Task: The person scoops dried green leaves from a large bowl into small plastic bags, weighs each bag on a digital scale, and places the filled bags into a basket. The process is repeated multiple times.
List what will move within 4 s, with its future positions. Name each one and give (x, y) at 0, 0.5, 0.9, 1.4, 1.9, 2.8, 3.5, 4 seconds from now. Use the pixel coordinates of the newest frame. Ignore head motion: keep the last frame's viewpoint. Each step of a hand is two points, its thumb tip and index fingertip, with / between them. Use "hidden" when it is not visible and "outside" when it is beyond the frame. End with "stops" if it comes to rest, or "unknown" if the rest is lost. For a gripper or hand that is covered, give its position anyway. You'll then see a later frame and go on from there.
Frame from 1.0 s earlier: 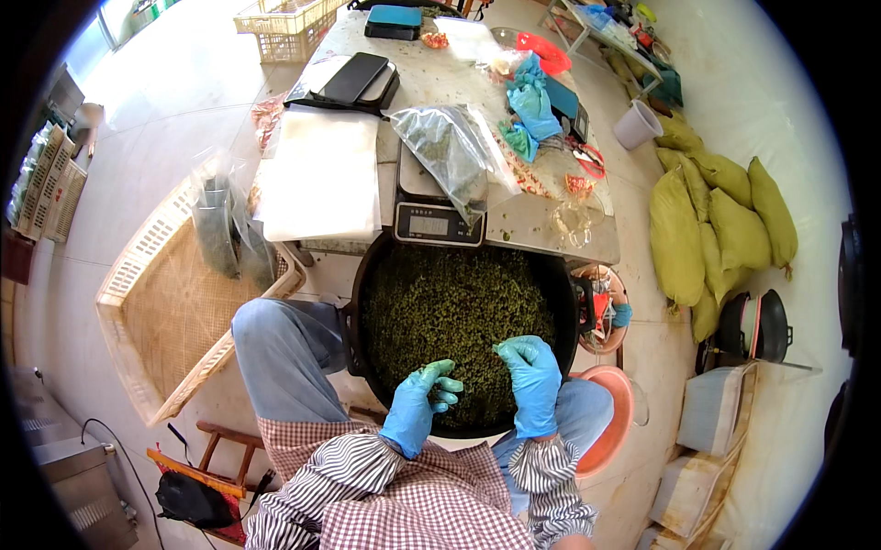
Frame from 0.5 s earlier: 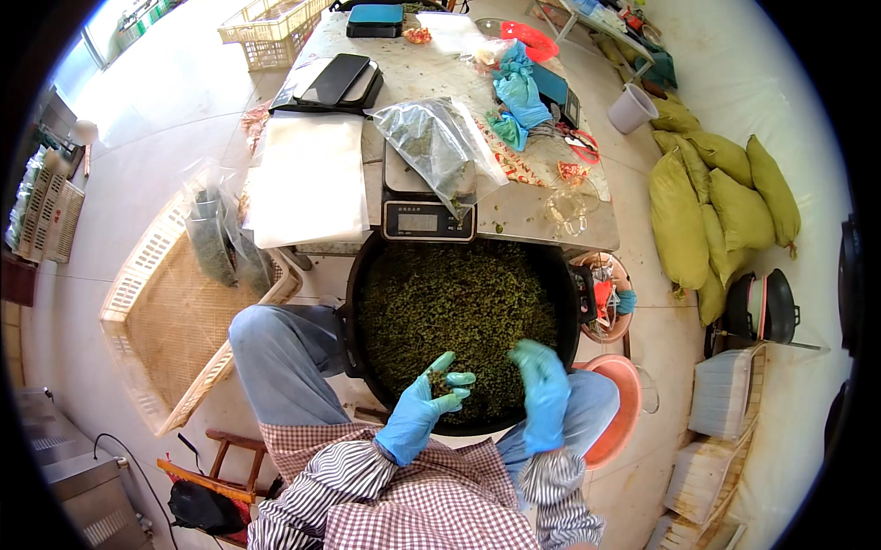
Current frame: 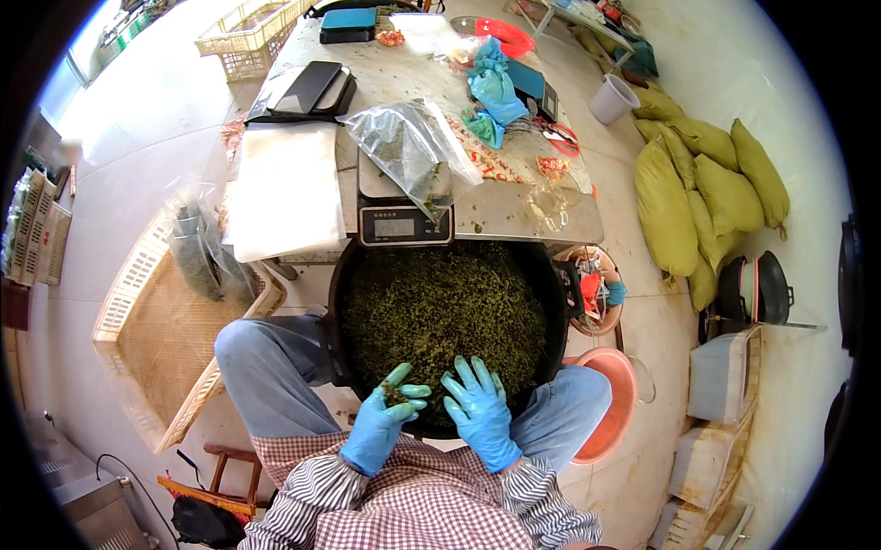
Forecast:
small clump of dried green leaves: (392, 393) (367, 404) (374, 402) (434, 370) (490, 377) hidden hidden hidden
left hand: (413, 406)/(402, 369) (388, 414)/(383, 383) (394, 407)/(391, 379) (455, 378)/(452, 355) (465, 360)/(482, 351) (386, 356)/(362, 323) (358, 306)/(362, 293) (347, 337)/(346, 316)
right hand: (450, 397)/(452, 374) (539, 343)/(543, 327) (531, 304)/(527, 310) (505, 342)/(495, 344) (483, 383)/(494, 354) (537, 293)/(534, 285) (404, 359)/(408, 333) (502, 283)/(502, 278)

